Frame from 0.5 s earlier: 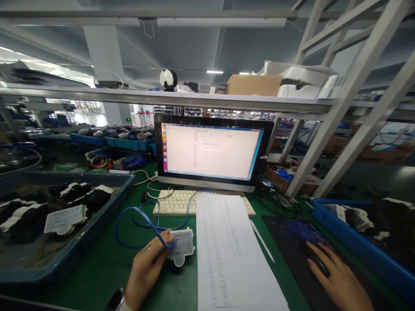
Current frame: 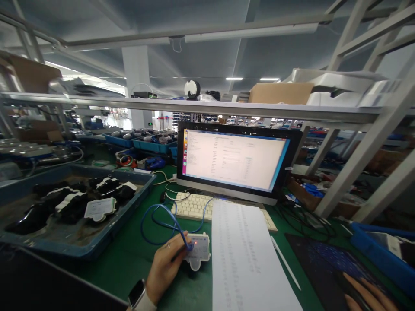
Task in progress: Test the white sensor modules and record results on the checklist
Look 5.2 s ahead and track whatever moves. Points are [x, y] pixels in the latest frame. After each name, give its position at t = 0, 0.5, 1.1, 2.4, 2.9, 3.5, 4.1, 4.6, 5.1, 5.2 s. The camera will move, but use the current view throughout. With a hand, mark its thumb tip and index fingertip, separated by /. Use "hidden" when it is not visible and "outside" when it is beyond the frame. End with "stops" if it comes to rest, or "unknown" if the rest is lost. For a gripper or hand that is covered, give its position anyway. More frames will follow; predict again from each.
blue cable with probe: [170, 218] [156, 217] [166, 224] stops
white pen: [286, 263] [286, 263] [283, 255] [286, 273] [288, 272] [289, 272] [299, 270] [276, 265] [238, 285] [251, 276]
left hand: [187, 250]/[192, 242] [157, 245]/[155, 236] outside/[222, 310] outside/[233, 306] outside/[233, 306] outside/[233, 306] outside/[230, 309] unknown

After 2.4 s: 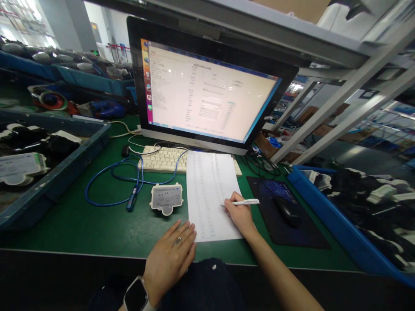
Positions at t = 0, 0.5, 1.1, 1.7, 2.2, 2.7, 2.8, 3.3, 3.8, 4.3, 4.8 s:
white pen: [242, 203] [244, 202] [244, 202] [252, 200] [237, 200] [205, 218] [217, 210] [257, 196] [249, 205] stops
right hand: [226, 201]/[232, 208] [228, 201]/[233, 209] [229, 201]/[233, 208] [235, 195]/[243, 203] [223, 199]/[233, 208] [209, 226]/[212, 228] [214, 219]/[221, 225] [235, 193]/[237, 196] [232, 202]/[238, 208] stops

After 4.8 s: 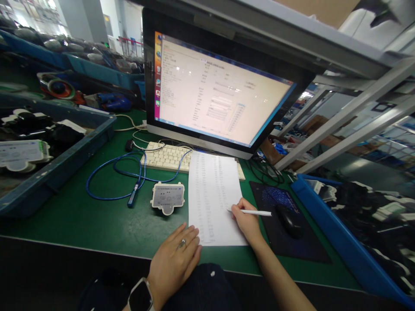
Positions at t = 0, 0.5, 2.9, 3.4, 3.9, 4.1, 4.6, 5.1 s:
white sensor module: hidden hidden hidden hidden [378, 209] [252, 192] [165, 207] [169, 202]
white pen: [251, 212] [251, 212] [247, 189] stops
right hand: [234, 207]/[239, 215] [235, 207]/[240, 214] [318, 212]/[306, 204] [354, 226]/[365, 227] [356, 197]/[374, 190] [272, 181]/[267, 191] [179, 185]/[178, 184] [172, 201]/[173, 190]

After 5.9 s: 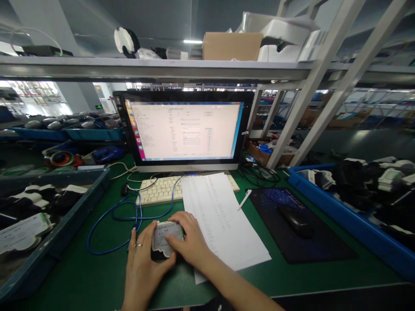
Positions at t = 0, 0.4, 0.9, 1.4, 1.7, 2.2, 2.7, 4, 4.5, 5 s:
left hand: [168, 246]/[157, 223] [167, 245]/[157, 223] [168, 246]/[157, 223] [167, 246]/[157, 223] [167, 246]/[158, 223] [168, 247]/[158, 224] [168, 248]/[158, 223] [168, 246]/[159, 223] [173, 247]/[160, 222] [179, 256]/[160, 224]

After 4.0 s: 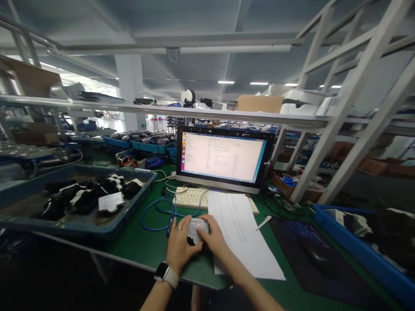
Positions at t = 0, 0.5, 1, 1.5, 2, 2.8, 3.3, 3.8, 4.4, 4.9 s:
blue cable with probe: [167, 213] [167, 213] [167, 213] [167, 213] [167, 213] [170, 207] [177, 194] [177, 197] [175, 206] [174, 205]
left hand: [196, 239]/[192, 217] [199, 242]/[193, 217] [203, 250]/[193, 218] [200, 247]/[191, 218] [200, 245]/[190, 219] [177, 218]/[173, 218] [192, 221]/[190, 215] [191, 224]/[191, 219] [189, 230]/[192, 222] [188, 230]/[193, 223]
right hand: [199, 229]/[199, 221] [198, 228]/[198, 221] [199, 229]/[199, 222] [198, 230]/[197, 222] [198, 229]/[197, 222] [205, 222]/[198, 220] [205, 220]/[198, 220] [205, 221]/[198, 219] [304, 243]/[307, 235] [304, 251]/[304, 241]

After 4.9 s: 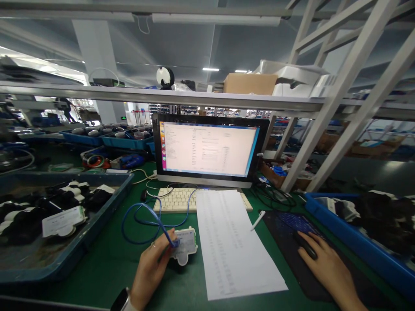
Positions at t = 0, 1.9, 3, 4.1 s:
blue cable with probe: [151, 218] [155, 219] [146, 226] [146, 226]
white pen: [257, 220] [257, 220] [260, 218] [260, 248]
black computer mouse: [305, 244] [306, 245] hidden [310, 255]
left hand: [171, 248]/[177, 239] [171, 248]/[177, 239] outside/[221, 303] [213, 310]/[221, 303]
right hand: [300, 245]/[298, 233] [301, 246]/[296, 234] [252, 214]/[253, 218] [242, 247]/[249, 255]

